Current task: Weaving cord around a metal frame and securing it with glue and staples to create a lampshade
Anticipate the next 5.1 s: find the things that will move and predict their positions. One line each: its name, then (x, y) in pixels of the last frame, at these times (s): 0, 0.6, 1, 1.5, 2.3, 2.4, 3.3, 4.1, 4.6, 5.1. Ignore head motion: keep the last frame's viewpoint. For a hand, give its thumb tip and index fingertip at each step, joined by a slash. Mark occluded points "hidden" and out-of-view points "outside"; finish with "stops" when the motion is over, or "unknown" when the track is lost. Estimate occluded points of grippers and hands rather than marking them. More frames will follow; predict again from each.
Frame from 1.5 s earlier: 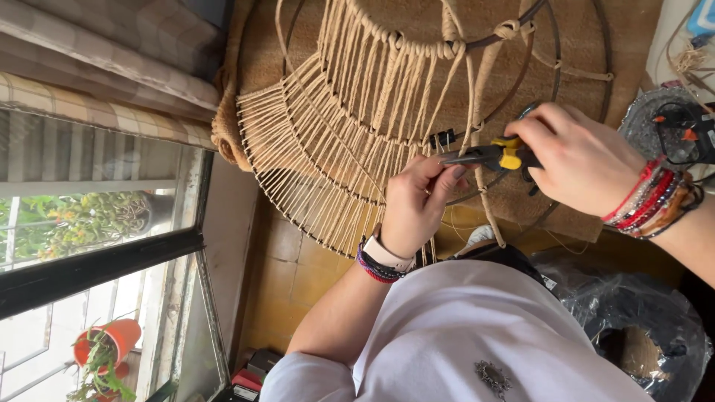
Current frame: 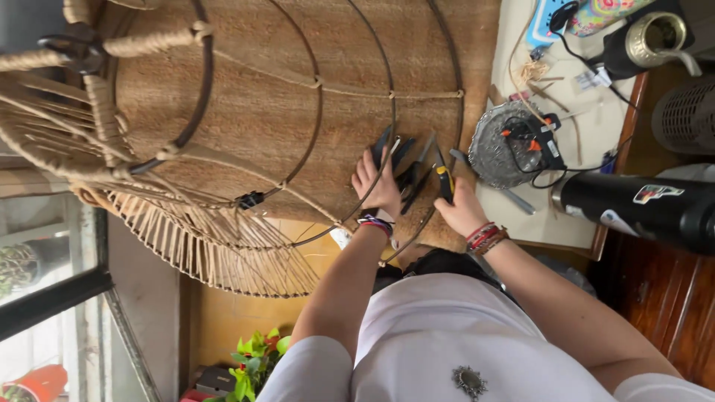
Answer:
yellow and black pliers: (442, 176) (412, 165) (391, 157) stops
dark gray staple gun: (388, 156) (381, 217) outside outside outside outside outside (164, 311) (354, 223) (317, 193)
loose beige cord: (302, 197) (302, 197) (302, 197) (302, 197) (290, 168) (291, 172) (300, 169) (300, 174) (292, 178) (287, 187)
left hand: (385, 169)/(385, 148) (402, 203)/(396, 173) (321, 225)/(331, 206) (258, 291)/(291, 262) (191, 262)/(213, 257) (188, 262)/(206, 255) (190, 259)/(210, 254) (222, 253)/(218, 245) (244, 250)/(236, 241) (256, 244)/(251, 242)
right hand: (437, 202)/(449, 186) (420, 180)/(420, 159) (395, 222)/(392, 201) (356, 273)/(321, 238) (303, 246)/(301, 218) (295, 246)/(293, 217) (303, 236)/(297, 202) (351, 245)/(362, 227) (402, 228)/(422, 219) (358, 200)/(374, 168)

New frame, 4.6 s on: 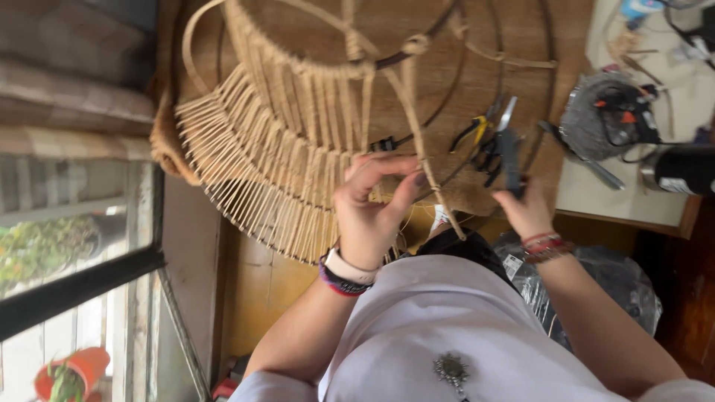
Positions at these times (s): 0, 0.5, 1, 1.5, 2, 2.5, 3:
yellow and black pliers: (479, 125) (479, 125) (473, 119) (489, 140) (518, 178) (476, 192) (479, 197)
dark gray staple gun: (509, 160) (455, 137) (436, 141) stops
loose beige cord: (414, 128) (412, 137) (417, 126) (420, 116) (424, 117) (428, 117) (431, 118)
left hand: (419, 174)/(415, 163) (424, 172)/(423, 168) (437, 178)/(432, 169) (430, 176)/(423, 170) (432, 170)/(426, 168) stops
right hand: (494, 195)/(513, 187) (439, 171)/(461, 136) (449, 135)/(483, 124) (491, 120)/(498, 132) (513, 206)/(497, 190) (497, 219)/(485, 171) (499, 222)/(492, 175)

